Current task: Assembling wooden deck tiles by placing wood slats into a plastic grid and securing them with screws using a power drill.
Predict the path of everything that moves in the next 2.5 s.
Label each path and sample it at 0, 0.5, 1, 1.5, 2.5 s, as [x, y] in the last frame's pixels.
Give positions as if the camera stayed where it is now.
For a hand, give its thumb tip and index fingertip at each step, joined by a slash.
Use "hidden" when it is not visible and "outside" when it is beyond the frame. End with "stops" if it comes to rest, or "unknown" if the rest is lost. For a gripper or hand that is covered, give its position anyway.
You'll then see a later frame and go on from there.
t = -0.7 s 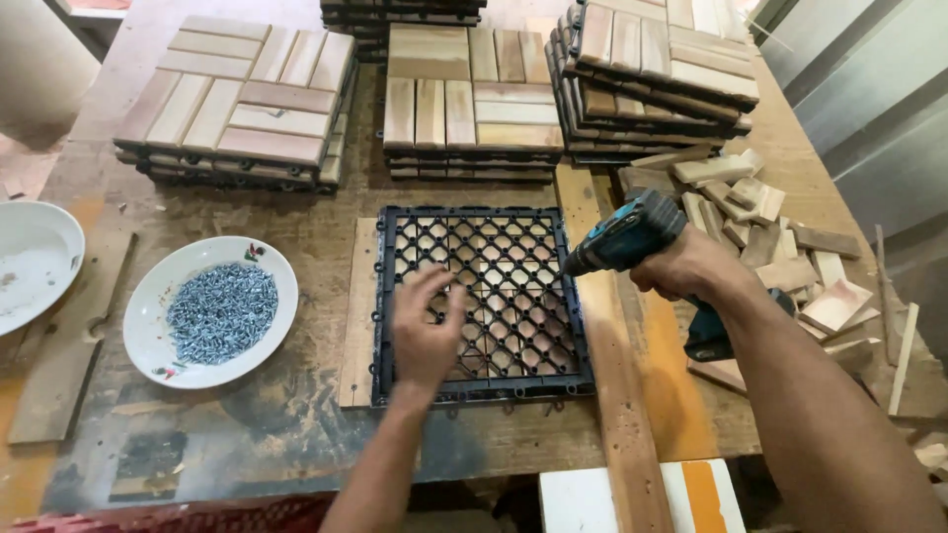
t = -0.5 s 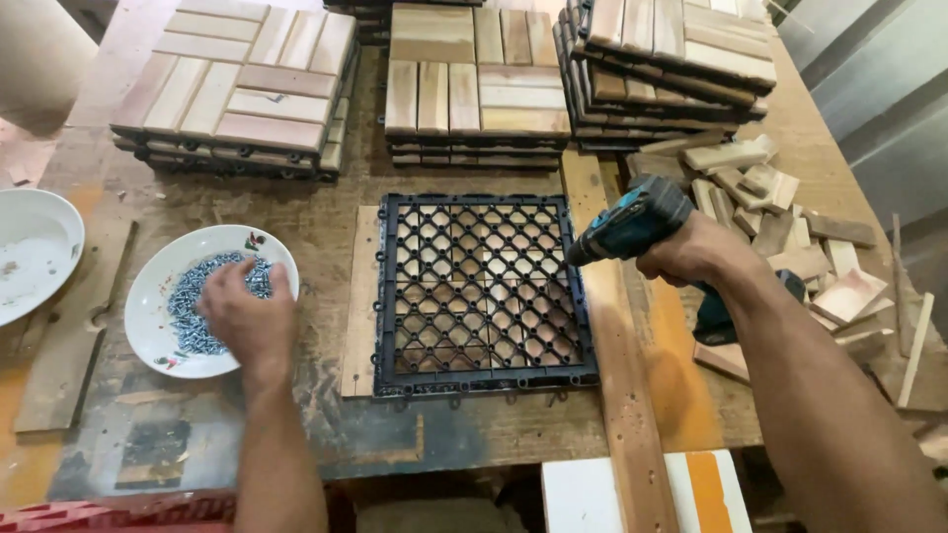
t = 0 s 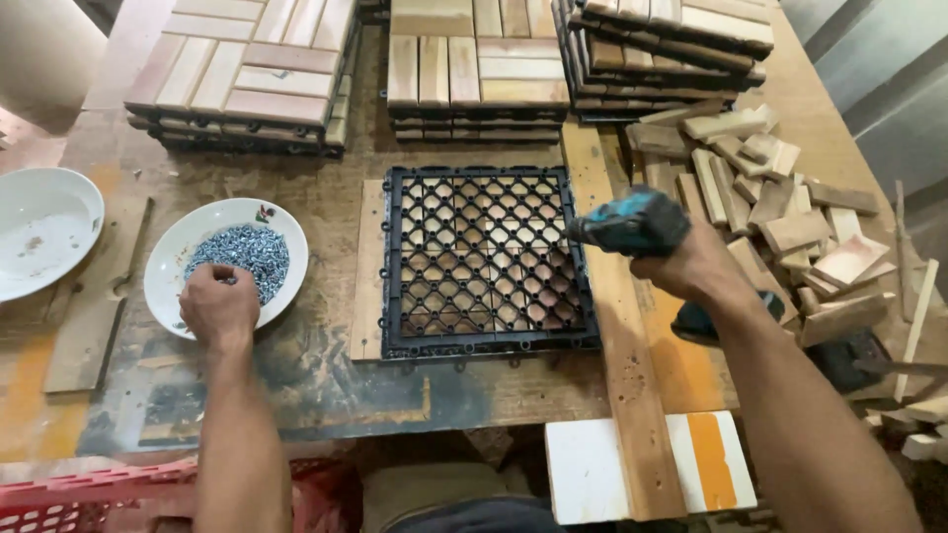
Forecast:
teal and black cordless drill: [646, 230] [707, 295] [691, 308] [692, 326] [656, 223]
small handful of screws: hidden [218, 266] [466, 256] [537, 263] [536, 285]
left hand: [234, 273]/[239, 275] [223, 265]/[231, 259] [460, 244]/[470, 237] [531, 251]/[539, 257] [544, 277]/[548, 278]
right hand: [637, 272]/[643, 231] [672, 329]/[687, 312] [648, 340]/[658, 317] [650, 351]/[661, 325] [651, 271]/[654, 262]

